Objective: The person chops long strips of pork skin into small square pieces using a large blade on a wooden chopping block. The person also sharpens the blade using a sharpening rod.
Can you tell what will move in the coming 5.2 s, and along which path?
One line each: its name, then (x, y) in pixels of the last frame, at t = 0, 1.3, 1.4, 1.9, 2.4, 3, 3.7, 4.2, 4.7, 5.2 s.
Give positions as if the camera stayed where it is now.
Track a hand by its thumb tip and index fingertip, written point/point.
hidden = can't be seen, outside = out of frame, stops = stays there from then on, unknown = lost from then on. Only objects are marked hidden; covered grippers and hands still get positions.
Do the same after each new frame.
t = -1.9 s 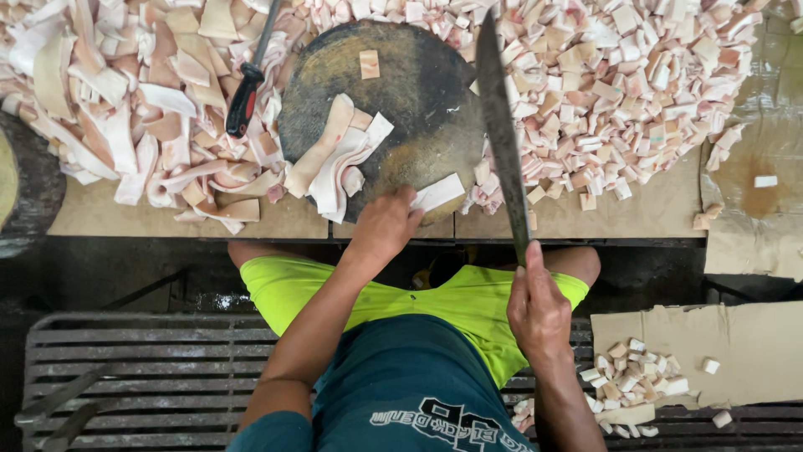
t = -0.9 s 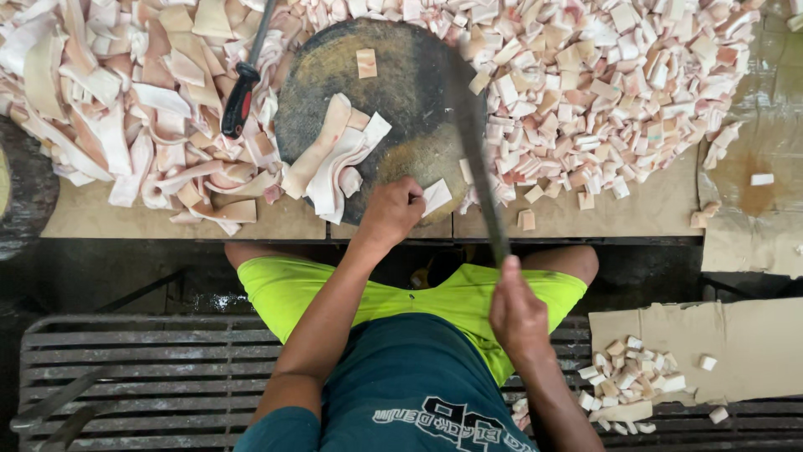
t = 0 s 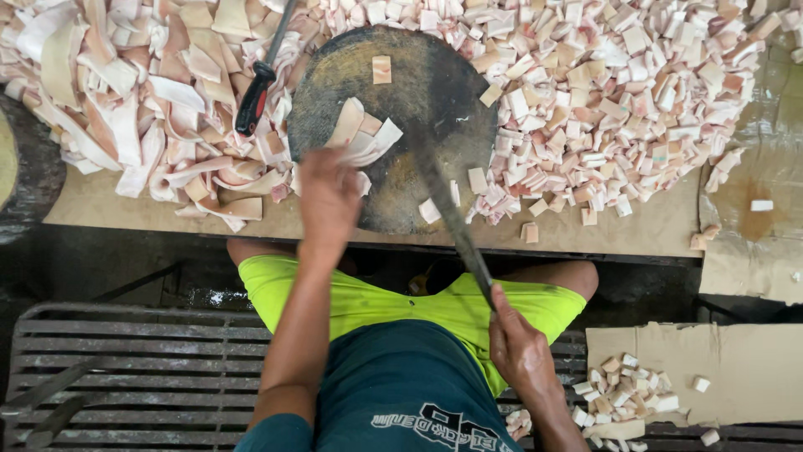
large machete blade: (449, 213) (499, 198) (491, 195) (469, 181) (461, 193) (468, 187) (488, 173) (467, 182) (465, 197) (455, 199)
long pinkish pork skin strip: (341, 132) (442, 188) (439, 188) (426, 193) (420, 199) (418, 198) (414, 202) (413, 204) (437, 193) (435, 204)
left hand: (355, 173)/(347, 155) (417, 214)/(427, 186) (417, 218)/(425, 189) (388, 214)/(397, 200) (391, 223)/(397, 200) (382, 230)/(402, 208) (396, 223)/(401, 206) (404, 220)/(409, 207) (425, 201)/(429, 195) (427, 204)/(430, 195)
right hand: (495, 316)/(498, 283) (506, 281)/(519, 250) (505, 280)/(519, 250) (507, 274)/(511, 242) (500, 282)/(503, 251) (500, 287)/(503, 256) (510, 292)/(521, 264) (498, 291)/(504, 257) (487, 285)/(496, 253) (484, 284)/(488, 251)

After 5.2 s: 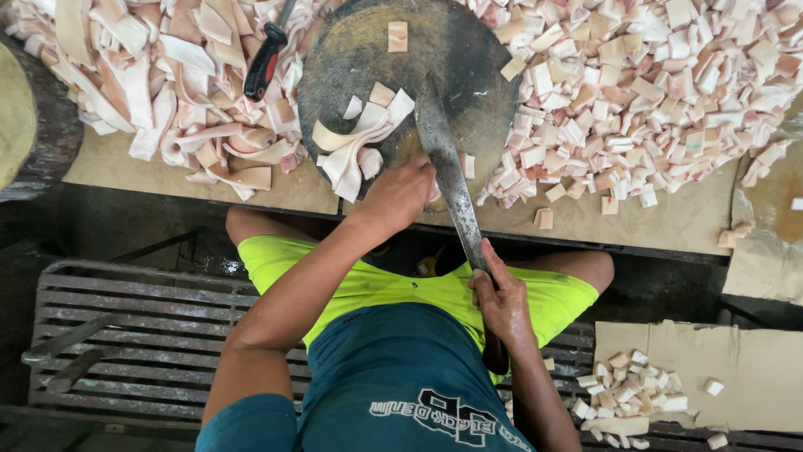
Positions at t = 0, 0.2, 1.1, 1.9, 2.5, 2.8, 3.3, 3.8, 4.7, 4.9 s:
large machete blade: (454, 186) (447, 188) (423, 173) (424, 194) (419, 195) (415, 195) (442, 168) (470, 178) (500, 159) (531, 157)
long pinkish pork skin strip: (433, 190) (427, 196) (413, 191) (405, 182) hidden hidden hidden hidden hidden hidden
small pork fat scrap: hidden hidden hidden hidden (397, 183) (394, 202) (243, 317) (241, 341) stops
short pork skin offcut: hidden hidden hidden hidden hidden hidden hidden (426, 183) (448, 180) (447, 181)
left hand: (423, 188)/(427, 180) (419, 193)/(422, 189) (399, 189)/(404, 180) (407, 187)/(400, 178) (406, 184)/(395, 182) (401, 208)/(393, 208) (251, 307)/(241, 311) (395, 232)/(369, 207) (435, 194)/(435, 180) (430, 198)/(428, 186)
right hand: (477, 276)/(484, 242) (471, 270)/(476, 236) (452, 260)/(455, 225) (464, 282)/(462, 246) (463, 282)/(462, 246) (457, 283)/(457, 246) (467, 253)/(479, 218) (496, 277)/(505, 246) (511, 271)/(528, 243) (513, 283)/(530, 259)

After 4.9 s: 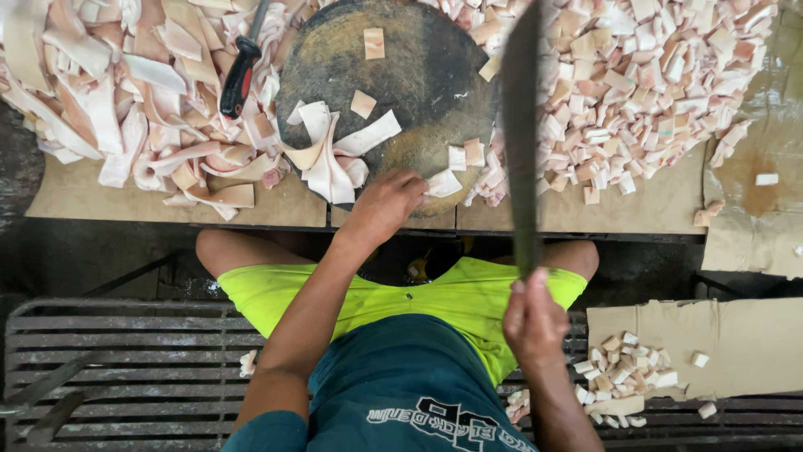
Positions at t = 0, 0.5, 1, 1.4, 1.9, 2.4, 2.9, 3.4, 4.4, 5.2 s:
large machete blade: (523, 157) (501, 167) (441, 206) (551, 158) (510, 172) (519, 165) (482, 157) (468, 156) (519, 160) (460, 179)
long white pork skin strip: (366, 136) (366, 136) (374, 131) (386, 140) (426, 169) (453, 153) (438, 165) (428, 173) (413, 179) (405, 186)
left hand: (426, 202)/(423, 191) (425, 198)/(423, 189) (375, 164)/(366, 136) (373, 156)/(365, 139) (419, 174)/(423, 170) (437, 170)/(431, 144) (405, 189)/(414, 161) (390, 192)/(395, 169) (363, 210)/(377, 194) (366, 212)/(381, 195)
right hand: (515, 281)/(531, 257) (508, 288)/(516, 260) (498, 306)/(498, 271) (550, 256)/(563, 230) (511, 266)/(527, 237) (521, 263)/(539, 232) (512, 254)/(517, 223) (509, 259)/(512, 226) (524, 286)/(540, 259) (497, 288)/(502, 256)

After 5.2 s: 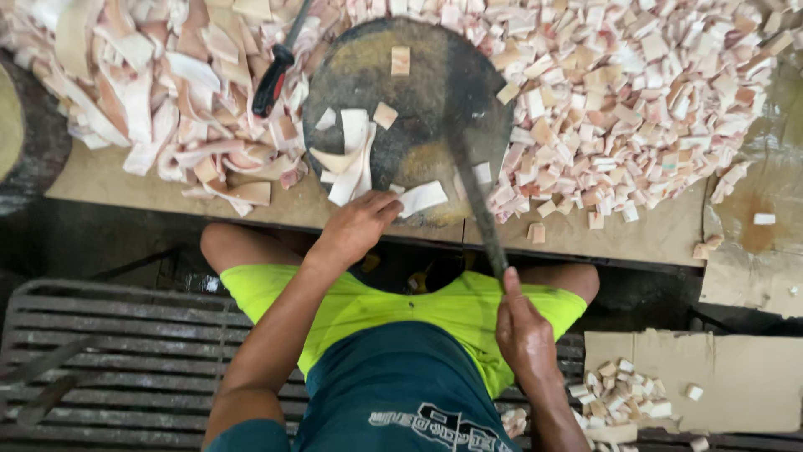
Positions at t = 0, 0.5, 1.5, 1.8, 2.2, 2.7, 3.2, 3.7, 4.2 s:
large machete blade: (474, 195) (470, 193) (430, 235) (561, 171) (536, 202) (503, 202) (540, 209) (571, 171) (547, 167)
curled tan pork skin strip: (336, 161) (336, 161) (339, 161) (337, 165) (406, 150) (437, 233) (521, 179) (462, 199) (453, 202)
left hand: (380, 221)/(396, 206) (388, 218)/(399, 207) (325, 173)/(321, 135) (326, 162)/(324, 152) (413, 181)/(418, 167) (408, 231)/(412, 219) (474, 206)/(483, 195) (399, 222)/(413, 211) (394, 228)/(412, 216)
right hand: (506, 302)/(512, 271) (507, 306)/(508, 271) (490, 313)/(485, 280) (558, 262)/(570, 234) (531, 288)/(549, 258) (512, 292)/(526, 262) (530, 294)/(547, 266) (554, 291)/(578, 269) (544, 285)/(563, 260)

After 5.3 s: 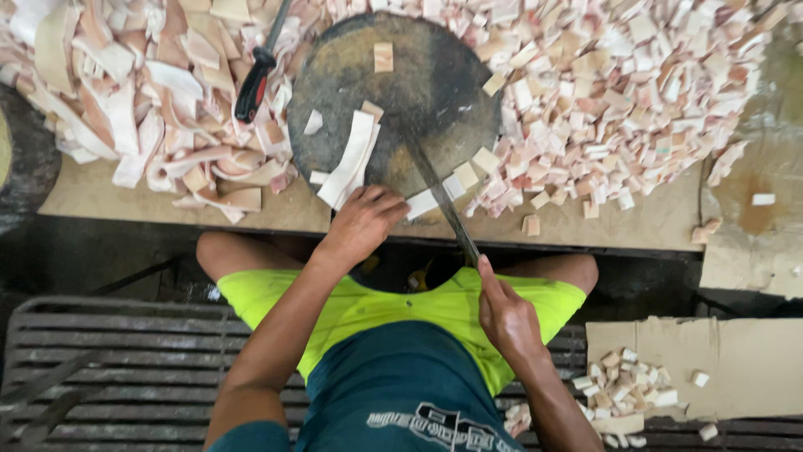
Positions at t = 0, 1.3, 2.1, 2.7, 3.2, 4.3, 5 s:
large machete blade: (439, 198) (517, 190) (484, 212) (481, 197) (450, 209) (432, 219) (505, 206)
wide white pork skin strip: (353, 159) (361, 179) (438, 186) (443, 166) (440, 156) (429, 155) (460, 168)
narrow white pork skin strip: hidden hidden hidden hidden (413, 165) (372, 180) (335, 168)
left hand: (391, 221)/(406, 208) (355, 179)/(348, 170) (422, 184)/(420, 174) (448, 186)/(433, 144) (415, 178)/(400, 153) (382, 187)/(359, 176) (430, 188)/(441, 178)
right hand: (490, 291)/(489, 257) (528, 281)/(541, 252) (499, 301)/(510, 269) (498, 301)/(508, 267) (478, 305)/(484, 271) (488, 313)/(486, 277) (513, 300)/(528, 269)

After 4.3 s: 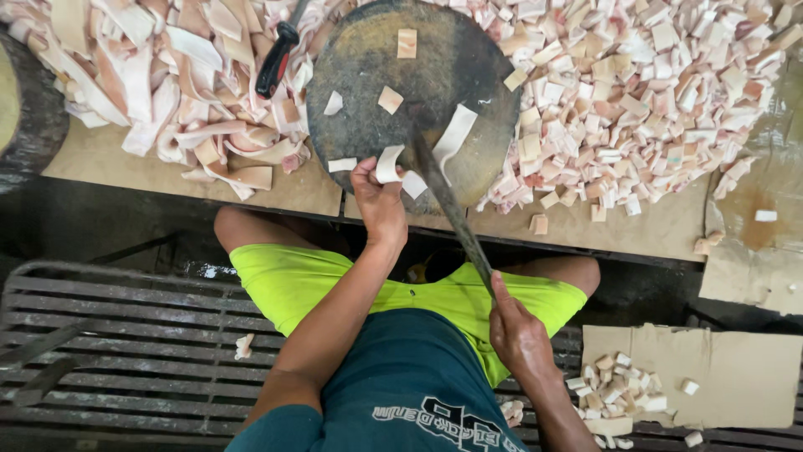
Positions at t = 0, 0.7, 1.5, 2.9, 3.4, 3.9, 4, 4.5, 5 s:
large machete blade: (448, 207) (523, 199) (570, 152) (505, 169) (446, 213) (577, 165) (565, 173) (580, 156) (555, 168)
wide white pork skin strip: (449, 142) (480, 157) (467, 184) (447, 193) (430, 203) hidden hidden hidden hidden
narrow white pork skin strip: (389, 163) (355, 147) (355, 147) (355, 147) (355, 147) (412, 144) (449, 153) (478, 190) (462, 196)
left hand: (399, 171)/(376, 158) (448, 175)/(459, 166) (429, 209)/(435, 184) (418, 205)/(429, 201) (379, 164)/(360, 136) (414, 161)/(412, 144) (442, 174)/(445, 155) (463, 206)/(471, 183) (443, 217)/(447, 183)
right hand: (498, 306)/(499, 270) (523, 294)/(541, 264) (549, 279)/(572, 255) (510, 289)/(521, 259) (495, 316)/(498, 281) (566, 263)/(581, 239) (559, 270)/(576, 245) (561, 289)/(584, 267) (543, 288)/(563, 264)

